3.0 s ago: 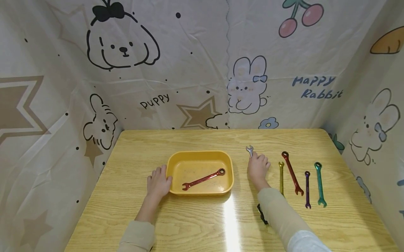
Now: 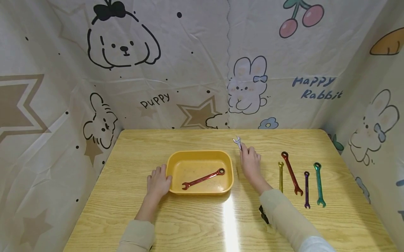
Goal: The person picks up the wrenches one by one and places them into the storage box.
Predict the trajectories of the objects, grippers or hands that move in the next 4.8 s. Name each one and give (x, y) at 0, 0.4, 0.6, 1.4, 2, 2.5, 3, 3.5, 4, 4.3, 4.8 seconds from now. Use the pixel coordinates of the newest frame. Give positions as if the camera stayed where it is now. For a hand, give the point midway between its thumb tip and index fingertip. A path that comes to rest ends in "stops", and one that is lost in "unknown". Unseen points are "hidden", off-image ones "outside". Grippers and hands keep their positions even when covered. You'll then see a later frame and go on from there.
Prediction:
silver open-end wrench: (245, 155) (239, 153) (236, 152) (221, 154) (214, 160) (206, 164) (202, 167) (198, 171) (198, 174) (198, 175) (198, 178)
right hand: (239, 147) (233, 146) (230, 145) (216, 148) (207, 154) (199, 160) (193, 163) (190, 167) (190, 170) (190, 171) (190, 174)

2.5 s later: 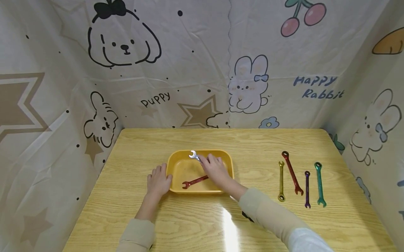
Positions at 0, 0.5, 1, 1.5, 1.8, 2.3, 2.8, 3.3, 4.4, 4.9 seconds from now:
silver open-end wrench: (206, 164) (203, 167) (199, 170) (198, 173) (198, 175) stops
right hand: (199, 159) (194, 162) (191, 167) (190, 169) (190, 171) (191, 173) (190, 174) (190, 174) (197, 166) (206, 159)

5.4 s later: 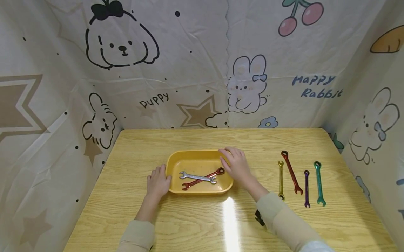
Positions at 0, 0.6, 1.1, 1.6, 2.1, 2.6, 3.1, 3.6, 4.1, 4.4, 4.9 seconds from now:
right hand: (219, 154) (238, 152) (248, 154) (259, 156) (268, 159) (275, 163) (278, 166) stops

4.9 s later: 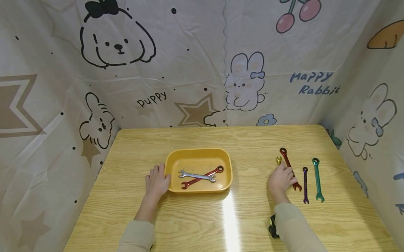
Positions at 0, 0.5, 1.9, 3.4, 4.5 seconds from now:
gold ratchet wrench: (280, 176) (278, 175) (265, 161) (231, 153) (212, 158)
right hand: (278, 164) (275, 162) (259, 150) (222, 144) (203, 150)

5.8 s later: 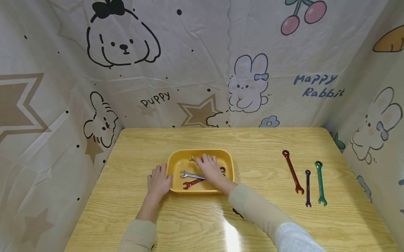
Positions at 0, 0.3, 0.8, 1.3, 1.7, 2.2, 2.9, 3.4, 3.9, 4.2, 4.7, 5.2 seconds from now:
right hand: (196, 161) (195, 163) (197, 164) (196, 166) (196, 167) (195, 167) (194, 167) (198, 163) (204, 161) (209, 158) (221, 151) (231, 148)

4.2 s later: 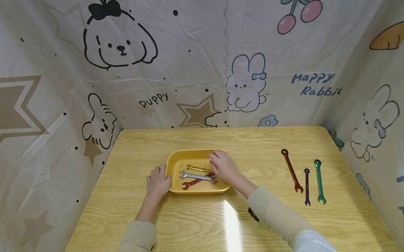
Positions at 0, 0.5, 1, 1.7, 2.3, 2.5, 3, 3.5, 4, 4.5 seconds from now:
right hand: (208, 158) (220, 151) (230, 148) (248, 146) (263, 147) (268, 148) (277, 151) (283, 154) stops

